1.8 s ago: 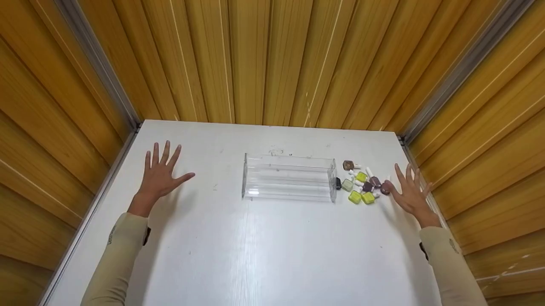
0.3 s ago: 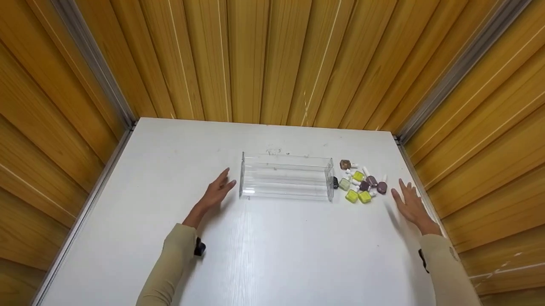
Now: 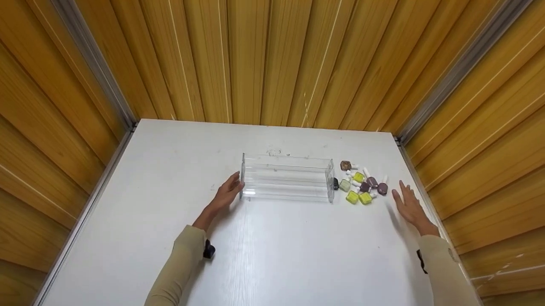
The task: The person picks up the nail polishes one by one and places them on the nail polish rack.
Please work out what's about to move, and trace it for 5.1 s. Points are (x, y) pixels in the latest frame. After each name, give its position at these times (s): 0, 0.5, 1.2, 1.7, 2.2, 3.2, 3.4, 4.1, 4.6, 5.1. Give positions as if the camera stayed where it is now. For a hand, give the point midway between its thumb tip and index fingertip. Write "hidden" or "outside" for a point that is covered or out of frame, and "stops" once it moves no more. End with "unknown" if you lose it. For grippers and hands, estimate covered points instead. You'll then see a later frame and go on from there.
mauve nail polish bottle with white cap: (382, 187) (382, 187) (382, 187) (383, 187) (385, 191) (385, 200) (385, 200) (390, 198) (389, 191) (374, 172)
right hand: (402, 189) (408, 184) (402, 186) (396, 183) (397, 188) (398, 195) (394, 195) (397, 193) (396, 185) (381, 167)

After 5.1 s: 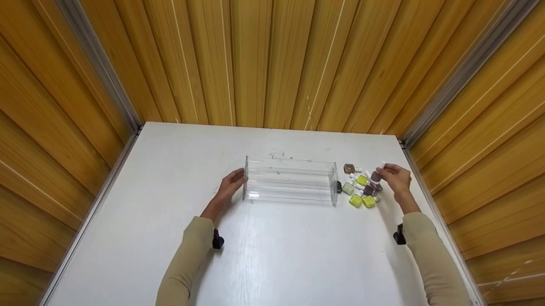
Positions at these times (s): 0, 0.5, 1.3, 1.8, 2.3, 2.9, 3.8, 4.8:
mauve nail polish bottle with white cap: (377, 175) (345, 161) (312, 158) (304, 154) (288, 152) (275, 154) (264, 157) (259, 162)
right hand: (385, 170) (351, 157) (316, 153) (309, 149) (294, 146) (279, 149) (269, 154) (268, 157)

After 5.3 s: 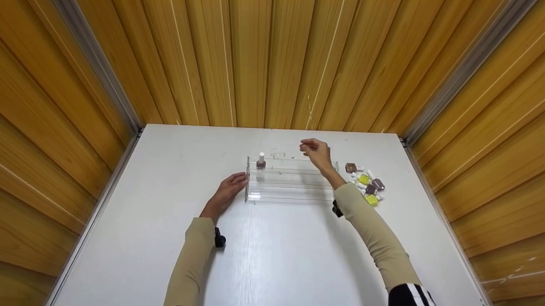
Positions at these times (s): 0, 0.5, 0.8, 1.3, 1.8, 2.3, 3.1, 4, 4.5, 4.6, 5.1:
mauve nail polish bottle with white cap: (377, 183) (377, 183) (377, 183) (377, 183) (377, 183) (377, 182) (377, 183) (380, 174) (373, 164) (370, 161) (348, 156)
right hand: (306, 146) (354, 144) (376, 150) (392, 163) (391, 177) (380, 178) (379, 182) (389, 169) (382, 156) (378, 155) (356, 150)

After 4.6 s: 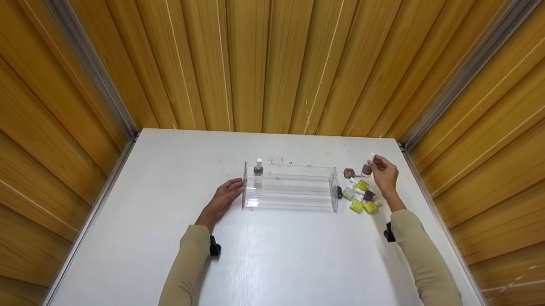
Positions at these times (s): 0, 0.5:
mauve nail polish bottle with white cap: (368, 167) (347, 162)
right hand: (376, 160) (354, 156)

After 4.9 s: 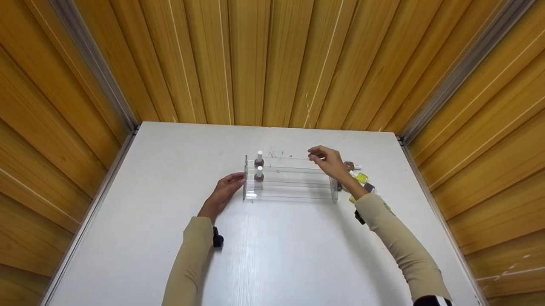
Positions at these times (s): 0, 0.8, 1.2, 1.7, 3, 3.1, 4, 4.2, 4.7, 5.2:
dark navy nail polish bottle with white cap: (339, 186) (339, 186) (339, 186) (339, 183) (341, 177) (340, 176) (343, 169) (342, 168) (337, 166) (323, 172)
right hand: (315, 156) (347, 164) (342, 172) (342, 176) (345, 168) (345, 168) (349, 162) (347, 162) (343, 161) (330, 166)

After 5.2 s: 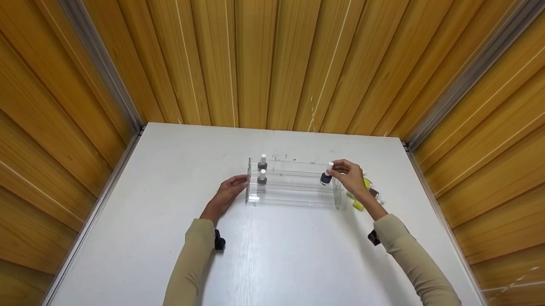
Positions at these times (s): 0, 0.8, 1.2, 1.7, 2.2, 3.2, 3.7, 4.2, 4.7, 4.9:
dark navy nail polish bottle with white cap: (326, 176) (298, 184) (288, 186) (277, 189) (267, 192) (260, 195) stops
right hand: (334, 170) (305, 178) (295, 181) (282, 184) (273, 189) (269, 191) (314, 182) (382, 189) (384, 205) (383, 204)

